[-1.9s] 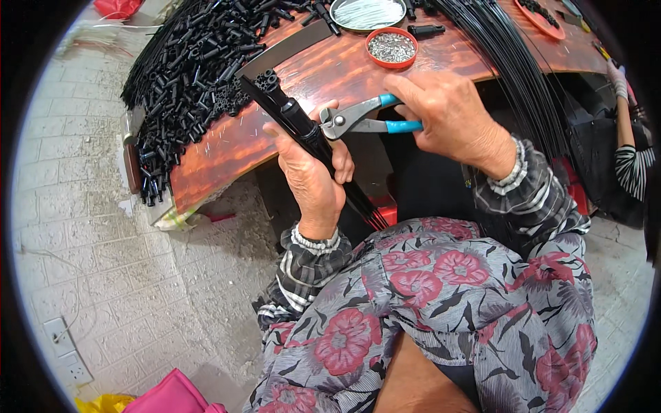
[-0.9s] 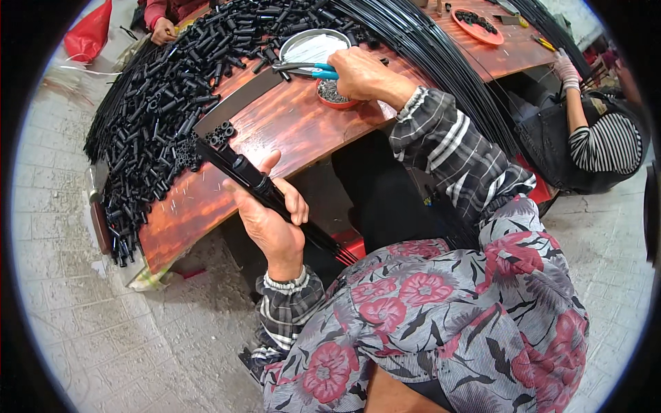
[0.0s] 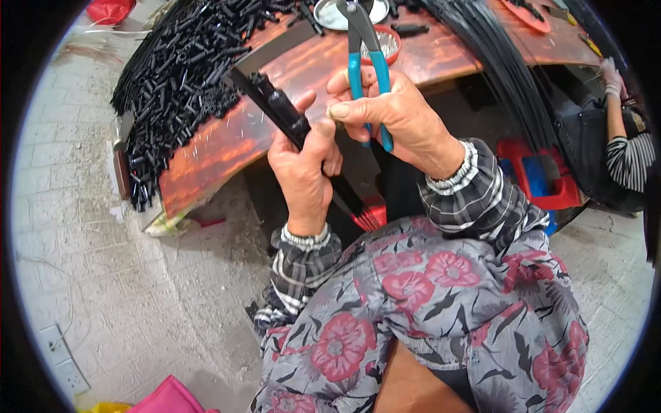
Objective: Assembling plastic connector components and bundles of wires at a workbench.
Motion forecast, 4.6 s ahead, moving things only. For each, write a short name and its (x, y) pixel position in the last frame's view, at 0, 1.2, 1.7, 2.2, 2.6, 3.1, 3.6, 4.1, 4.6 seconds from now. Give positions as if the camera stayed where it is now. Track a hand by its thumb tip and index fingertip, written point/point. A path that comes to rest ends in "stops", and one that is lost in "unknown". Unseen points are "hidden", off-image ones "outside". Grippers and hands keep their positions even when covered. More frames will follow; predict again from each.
blue-handled cutting pliers: (366, 60) (359, 63) (373, 60) (381, 70) (384, 72) (389, 68) (383, 86) (386, 90) (394, 87)
left hand: (329, 125)/(319, 103) (269, 137)/(326, 120) (270, 135)/(325, 113) (268, 139)/(323, 112) (270, 139)/(323, 114) (273, 133)/(326, 110) (269, 131)/(325, 105) (276, 138)/(330, 113) (272, 132)/(329, 108)
right hand: (348, 109)/(342, 91) (326, 121)/(326, 104) (330, 123)/(324, 119) (332, 128)/(328, 122) (332, 128)/(330, 121) (333, 122)/(331, 116) (330, 128)/(328, 121) (332, 129)/(335, 124) (336, 130)/(335, 121)

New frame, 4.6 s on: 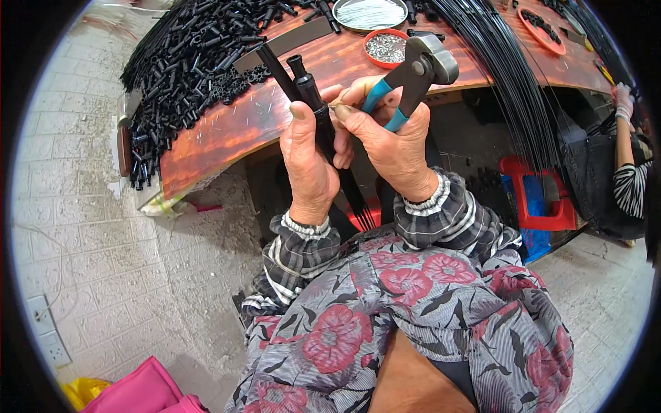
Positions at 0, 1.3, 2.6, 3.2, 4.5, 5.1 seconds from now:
blue-handled cutting pliers: (406, 87) (397, 77) (363, 101) (344, 110) (323, 91) (325, 70)
bundle of black umbrella ribs: (326, 138) (324, 143) (305, 147) (304, 146) (292, 155) (285, 186)
left hand: (295, 114)/(345, 101) (297, 119)/(343, 109) (269, 123)/(327, 102) (269, 122)/(332, 109) (247, 127)/(294, 100) (140, 230)/(149, 187)
right hand: (351, 119)/(351, 111) (348, 120)/(345, 113) (398, 117)/(403, 104) (401, 108)/(388, 85) (364, 103)/(375, 92) (313, 220)/(288, 167)

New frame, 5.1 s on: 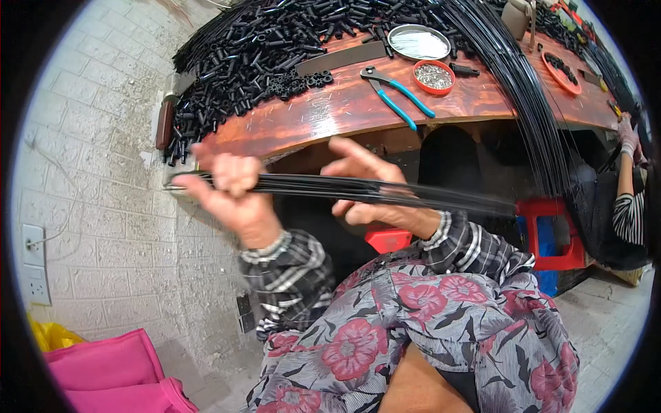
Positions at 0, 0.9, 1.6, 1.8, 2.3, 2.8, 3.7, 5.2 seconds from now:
bundle of black umbrella ribs: (336, 188) (350, 161) (332, 167) (331, 172) (345, 167) (361, 151) (360, 156) (354, 156)
thin silver tie wire: hidden hidden hidden (301, 80) (329, 78) (321, 84) (319, 88) (341, 75)
left hand: (178, 195)/(201, 156) (336, 121)/(336, 102) (281, 102)/(305, 113) (278, 99)/(295, 107) (290, 91)/(300, 91) (295, 89)/(309, 94) (293, 100)/(301, 102) (309, 97)/(311, 94)
right hand: (355, 224)/(339, 173) (349, 109)/(346, 106) (305, 129)/(308, 117) (298, 132)/(311, 122) (320, 121)/(329, 114) (332, 116)/(346, 110) (331, 120)/(348, 116) (331, 118)/(338, 117)

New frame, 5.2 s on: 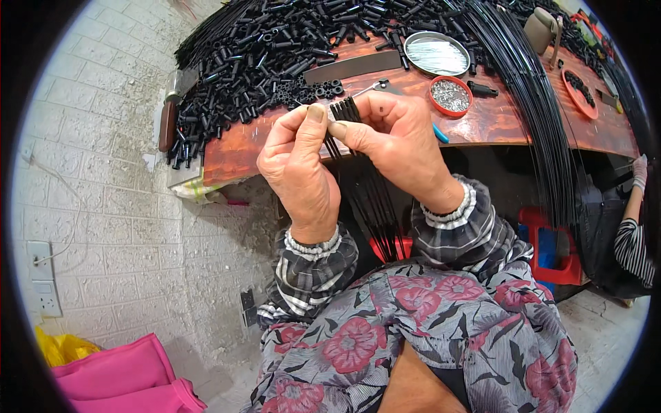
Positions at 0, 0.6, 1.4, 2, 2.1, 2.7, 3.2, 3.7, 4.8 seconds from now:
bundle of black umbrella ribs: (368, 184) (380, 159) (391, 164) (369, 191) (369, 192) (373, 193) (375, 190) (379, 191) (365, 225)
black plastic notched ring: hidden hidden (323, 90) (315, 82) (315, 87) (317, 92) (328, 93) (331, 97) (298, 159)
thin silver tie wire: (356, 95) (361, 91) (367, 92) (351, 91) (353, 89) (351, 87) (356, 87) (360, 88) (320, 128)
left hand: (322, 120)/(324, 115) (314, 131)/(312, 125) (324, 94)/(322, 91) (302, 85)/(314, 76) (305, 88)/(313, 78) (303, 94)/(317, 85) (322, 107)/(333, 89) (317, 112)/(336, 91) (282, 186)/(319, 145)
right hand: (344, 141)/(351, 139) (374, 112)/(369, 110) (377, 118)/(377, 119) (340, 139)/(347, 145) (340, 137)/(345, 142) (334, 136)/(353, 141) (338, 137)/(354, 143) (346, 132)/(359, 141) (324, 196)/(350, 195)

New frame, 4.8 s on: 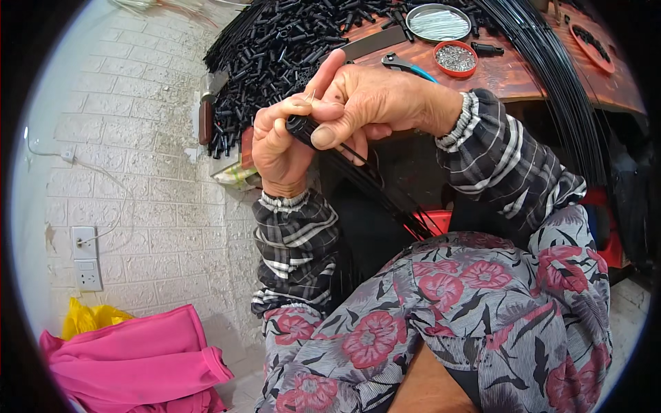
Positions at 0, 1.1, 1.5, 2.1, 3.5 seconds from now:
bundle of black umbrella ribs: (364, 178) (376, 158) (380, 156) (375, 150) (374, 160)
black plastic notched ring: (297, 125) (331, 74) (334, 70) (331, 76) (338, 117)
thin silver tie wire: (312, 98) (315, 78) (316, 76) (316, 84) (347, 108)
left hand: (286, 147)/(313, 112) (330, 93)/(332, 89) (334, 88)/(337, 88) (344, 86)/(355, 62) (326, 127)/(364, 134)
right hand: (322, 153)/(351, 154) (346, 100)/(361, 104) (349, 101)/(359, 103) (353, 103)/(362, 125) (359, 120)/(370, 133)

